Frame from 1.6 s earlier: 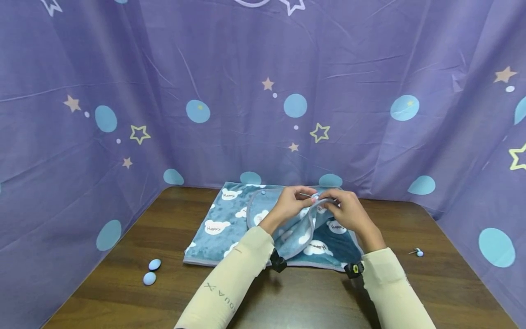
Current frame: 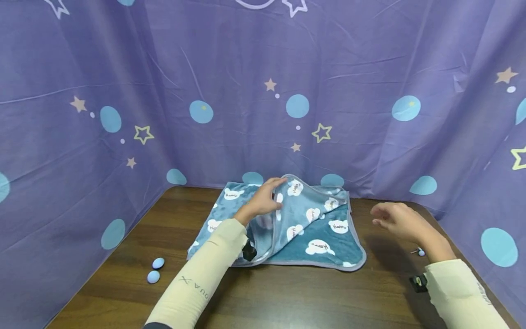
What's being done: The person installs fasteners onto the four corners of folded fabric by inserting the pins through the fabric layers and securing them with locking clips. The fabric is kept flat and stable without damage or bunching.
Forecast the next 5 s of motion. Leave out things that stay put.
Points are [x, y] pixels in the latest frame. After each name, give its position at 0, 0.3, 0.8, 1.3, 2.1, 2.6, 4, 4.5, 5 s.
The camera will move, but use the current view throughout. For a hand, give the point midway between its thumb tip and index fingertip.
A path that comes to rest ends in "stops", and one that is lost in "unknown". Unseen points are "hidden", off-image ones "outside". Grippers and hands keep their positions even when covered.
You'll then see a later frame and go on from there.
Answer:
blue-headed fastener pin: [418, 249] [418, 249] hidden hidden [408, 243] [395, 236] hidden hidden hidden
left hand: [279, 191] [267, 191] [255, 194] [253, 200] [271, 193] [307, 229] [331, 251] [324, 217] [315, 201]
right hand: [367, 219] [387, 232] [405, 251] [413, 254] [406, 246] [389, 239] [353, 230] [346, 216] [335, 205]

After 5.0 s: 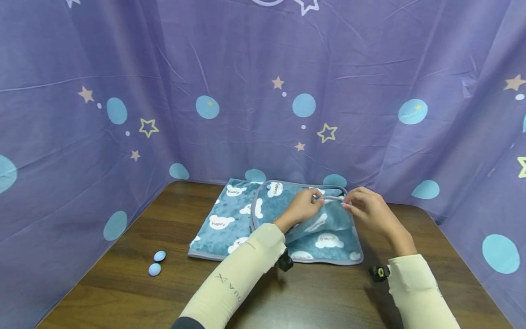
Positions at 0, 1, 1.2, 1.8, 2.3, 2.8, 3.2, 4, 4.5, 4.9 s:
left hand: [319, 200] [317, 192] [318, 194] [319, 197] [316, 197] [298, 207] [257, 219] [178, 240] [162, 255] [160, 256]
right hand: [338, 205] [326, 207] [327, 206] [326, 201] [326, 194] [328, 202] stops

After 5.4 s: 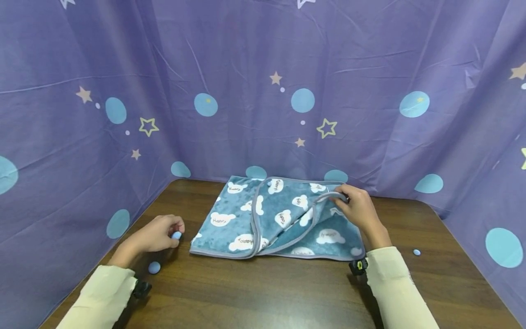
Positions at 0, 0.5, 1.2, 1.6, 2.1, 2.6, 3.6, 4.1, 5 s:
round blue locking cap: [177, 236] [214, 205] [270, 198] [291, 198] [307, 196] [314, 194] [315, 196] [317, 198] hidden
left hand: [173, 238] [211, 206] [267, 199] [288, 198] [303, 195] [310, 192] [311, 196] [312, 196] [302, 198]

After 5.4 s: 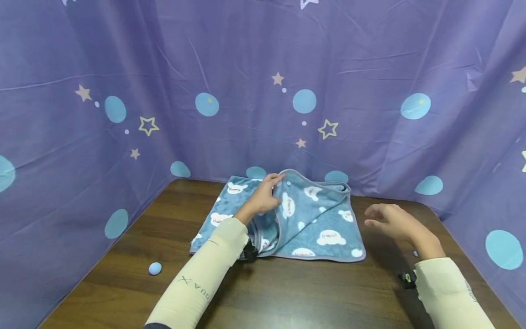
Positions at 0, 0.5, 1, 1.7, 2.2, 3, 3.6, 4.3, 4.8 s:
teal bear-print blanket: [281, 218] [281, 217] [280, 218] [280, 219] [280, 219] [277, 216] [270, 214] stops
blue-headed fastener pin: [416, 253] [416, 253] [416, 253] [417, 253] [414, 252] [390, 239] [366, 216] [340, 206] [336, 204]
left hand: [275, 187] [256, 188] [253, 195] [290, 213] [318, 255] [337, 241] [322, 205] [317, 195] [322, 199]
right hand: [359, 220] [397, 245] [406, 256] [409, 254] [406, 254] [383, 240] [360, 218] [333, 206] [330, 205]

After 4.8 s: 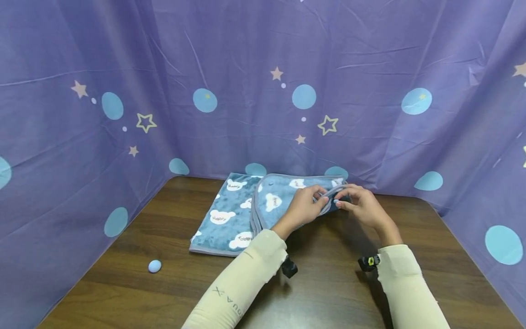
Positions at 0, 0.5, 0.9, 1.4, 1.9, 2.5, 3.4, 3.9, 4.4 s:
round blue locking cap: [155, 266] [155, 266] [155, 266] [155, 266] [155, 266] [154, 267] [154, 268] [157, 259] [165, 242]
left hand: [322, 196] [326, 202] [325, 202] [310, 210] [272, 220] [212, 238] [159, 268] [158, 260] [165, 244]
right hand: [330, 202] [329, 197] [331, 189] [331, 195] stops

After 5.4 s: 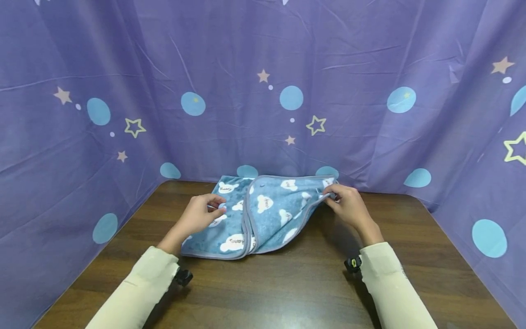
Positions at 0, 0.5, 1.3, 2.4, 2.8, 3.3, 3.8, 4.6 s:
round blue locking cap: [222, 207] [257, 196] [294, 194] [308, 192] [310, 195] [316, 200] [326, 212] [337, 236]
left hand: [220, 207] [254, 195] [291, 194] [305, 193] [306, 196] [295, 199] [258, 200] [207, 208]
right hand: [319, 197] [315, 196] [311, 199] [313, 199] [314, 200] [321, 204] [335, 216] [349, 244]

